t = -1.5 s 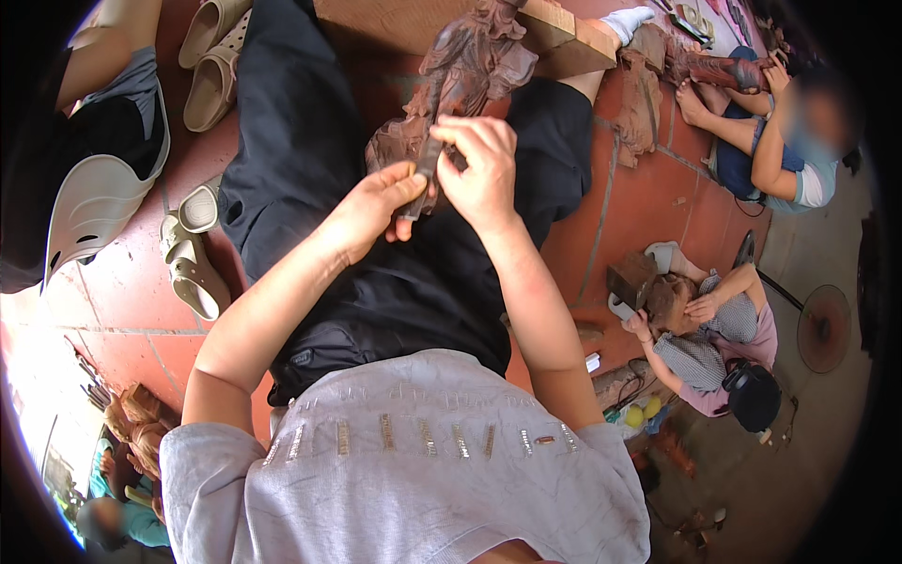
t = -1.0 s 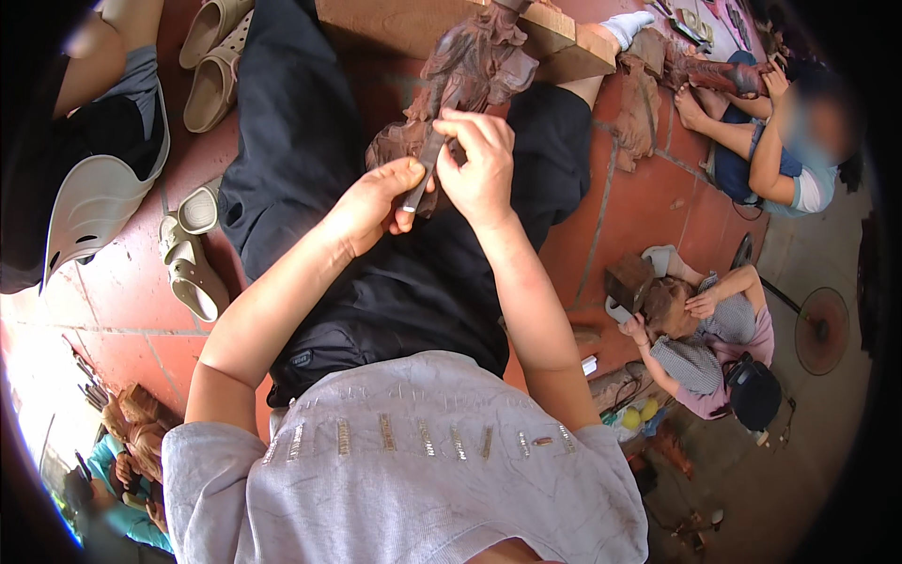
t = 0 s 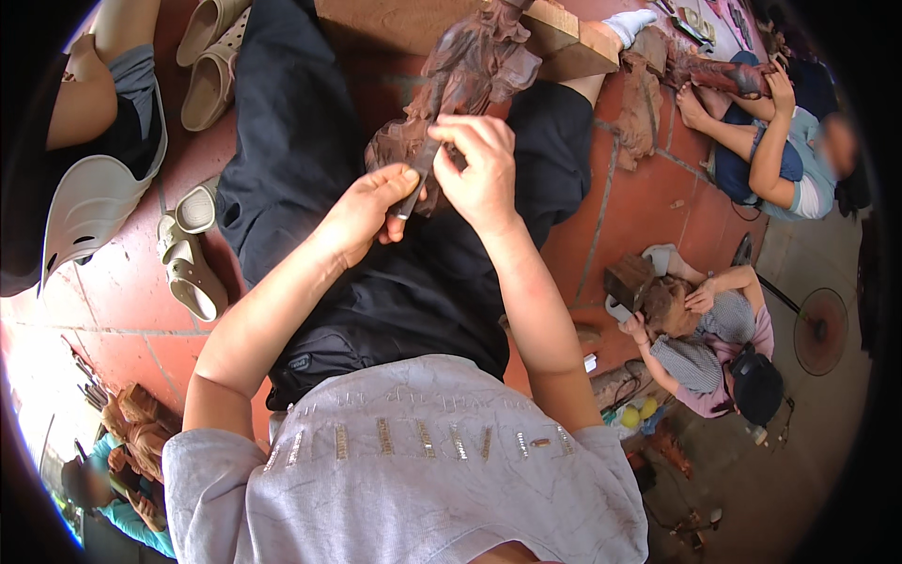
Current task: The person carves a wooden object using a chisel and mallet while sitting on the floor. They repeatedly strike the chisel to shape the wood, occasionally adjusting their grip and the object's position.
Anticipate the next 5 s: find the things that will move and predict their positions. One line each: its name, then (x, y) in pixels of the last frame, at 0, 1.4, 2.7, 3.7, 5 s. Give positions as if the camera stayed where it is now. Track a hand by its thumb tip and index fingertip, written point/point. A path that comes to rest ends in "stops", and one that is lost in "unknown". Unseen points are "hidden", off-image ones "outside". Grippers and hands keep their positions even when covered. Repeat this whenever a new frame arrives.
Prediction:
flat metal chisel blade: (421, 169) (430, 152) (441, 171) (440, 146) (424, 149)
left hand: (413, 167)/(420, 195) (423, 152)/(430, 182) (443, 175)/(443, 196) (441, 149)/(443, 176) (421, 143)/(426, 173)
right hand: (444, 148)/(438, 134) (454, 132)/(447, 120) (458, 153)/(451, 130) (457, 134)/(454, 108) (444, 137)/(446, 109)

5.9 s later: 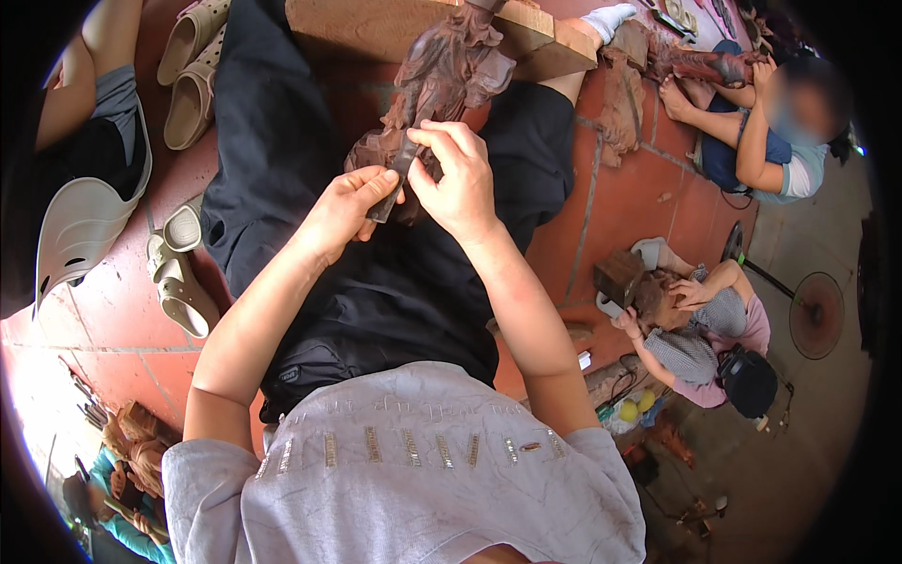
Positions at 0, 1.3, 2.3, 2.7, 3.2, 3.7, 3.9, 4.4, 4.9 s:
flat metal chisel blade: (397, 172) (405, 159) (401, 178) (418, 172) (420, 166) (409, 184) (416, 186) (440, 166) (436, 164)
left hand: (393, 165)/(400, 195) (394, 155)/(404, 189) (393, 178)/(398, 212) (417, 177)/(419, 203) (424, 177)/(422, 197) (410, 187)/(412, 208) (419, 187)/(423, 206) (448, 183)/(447, 194) (447, 182)/(446, 195)
right hand: (415, 159)/(416, 133) (422, 147)/(412, 131) (417, 165)/(409, 150) (429, 164)/(422, 146) (435, 160)/(426, 141) (425, 171)/(414, 153) (430, 175)/(421, 157) (448, 160)/(440, 138) (449, 160)/(441, 138)

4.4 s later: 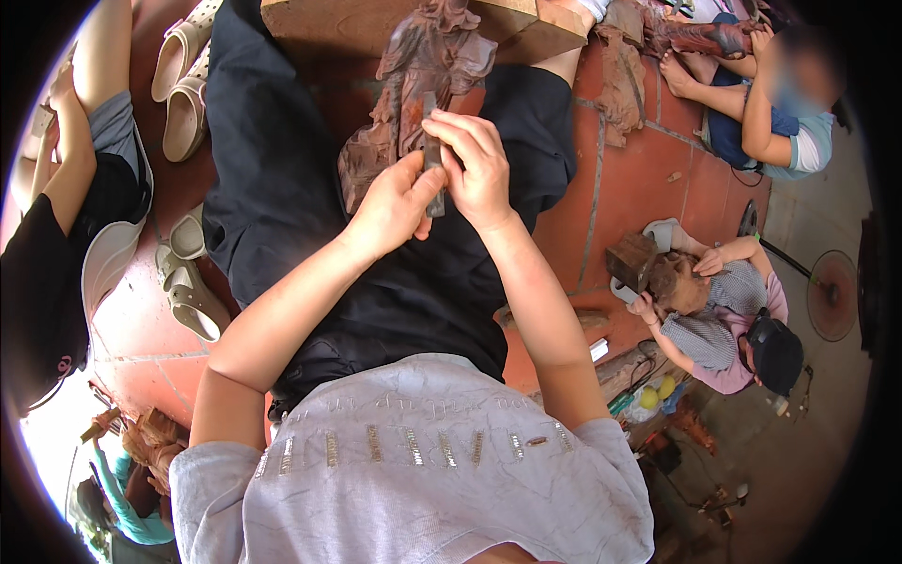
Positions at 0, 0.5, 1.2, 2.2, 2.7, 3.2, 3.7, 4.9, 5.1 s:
flat metal chisel blade: (431, 158) (428, 156) (488, 195) (495, 126) (481, 120) (481, 124) (467, 131) (464, 109) (485, 106)
left hand: (440, 174)/(442, 185) (440, 173)/(441, 187) (436, 236)/(432, 263) (431, 218)/(421, 217) (425, 215)/(419, 214) (426, 210)/(419, 207) stops
right hand: (440, 151)/(429, 130) (441, 151)/(430, 129) (458, 190)/(461, 180) (448, 130)/(457, 127) (427, 134)/(439, 129) (430, 131)/(437, 129) (425, 135)/(435, 131) (422, 124)/(443, 110) (439, 119)/(449, 115)

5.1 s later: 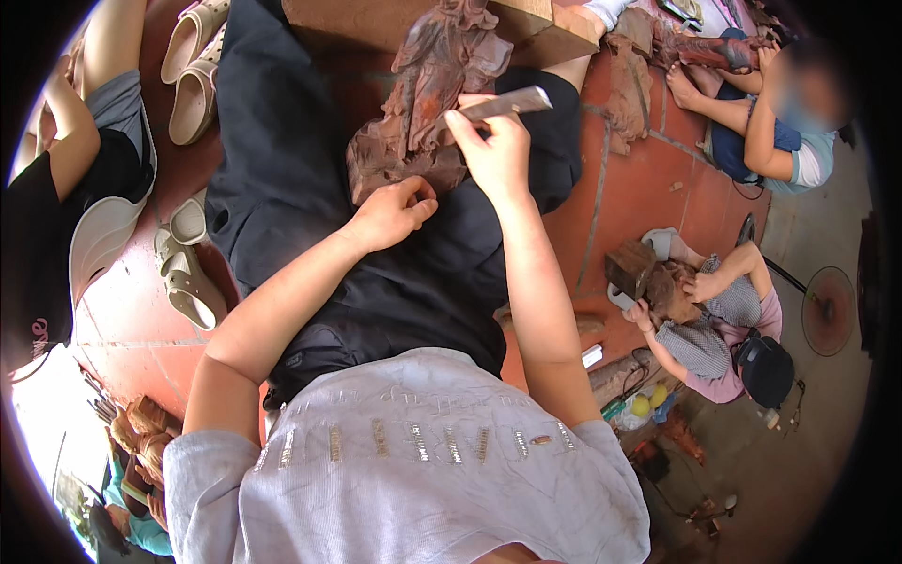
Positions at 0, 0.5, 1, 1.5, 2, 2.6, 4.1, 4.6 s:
flat metal chisel blade: (498, 106) (482, 151) (495, 138) (506, 129) (504, 173) (497, 169) (411, 183) (402, 194)
left hand: (434, 204)/(429, 201) (433, 205)/(429, 202) (433, 205)/(430, 203) (432, 205)/(430, 204) (435, 183)/(437, 202) unknown
right hand: (451, 116)/(461, 112) (448, 145)/(453, 139) (448, 139)/(453, 133) (464, 128)/(465, 128) (492, 160)/(473, 155) (491, 157)/(463, 153) (415, 178)/(420, 151) (408, 188)/(407, 160)

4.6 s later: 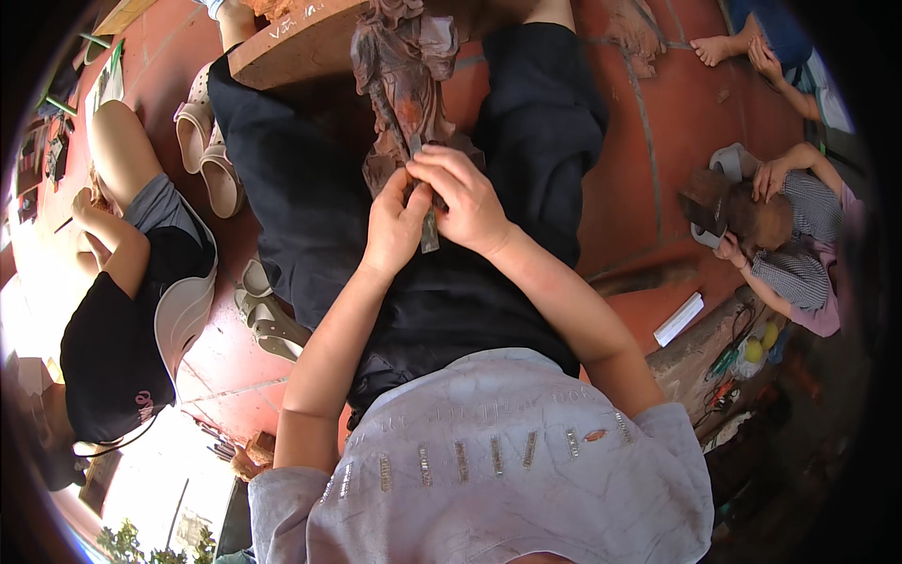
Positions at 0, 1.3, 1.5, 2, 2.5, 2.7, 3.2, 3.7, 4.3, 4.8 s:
flat metal chisel blade: (427, 200) (432, 203) (430, 207) (455, 213) (482, 169) (474, 185) (497, 95) (477, 98) (477, 98) (484, 67)
left hand: (424, 185)/(427, 177) (431, 186)/(434, 180) (432, 192)/(434, 185) (452, 193)/(455, 199) (464, 145)/(466, 163) (458, 166)/(457, 183) (427, 187)/(431, 194) stops
right hand: (431, 192)/(414, 168) (438, 194)/(418, 166) (438, 200)/(420, 173) (444, 200)/(437, 175) (446, 149)/(457, 135) (449, 163)/(454, 151) (451, 112)/(459, 107) (442, 115)/(445, 107) (441, 115)/(445, 106) (444, 105)/(449, 96)

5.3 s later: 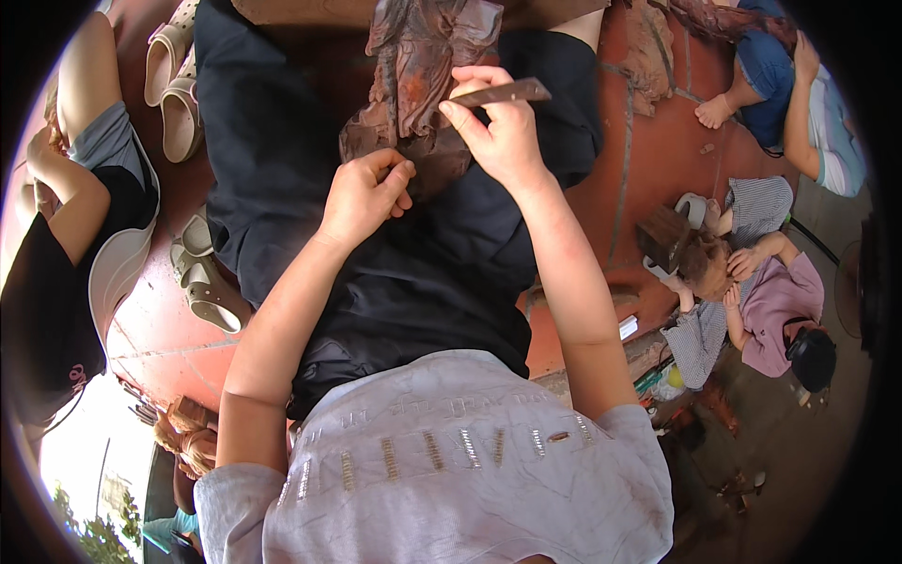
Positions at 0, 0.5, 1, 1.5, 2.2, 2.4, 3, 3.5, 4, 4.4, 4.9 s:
flat metal chisel blade: (493, 94) (515, 76) (498, 86) (509, 65) (504, 72) (490, 69) (489, 89) (544, 114) (520, 55) (515, 55) (487, 58)
right hand: (450, 96)/(456, 91) (455, 90)/(458, 84) (453, 89)/(456, 82) (454, 85)/(456, 78) (451, 86)/(457, 79) (451, 84)/(455, 75) (452, 89)/(455, 82) (492, 84)/(500, 83) (456, 60)/(463, 56) (452, 66)/(460, 60) (442, 70)/(451, 61)

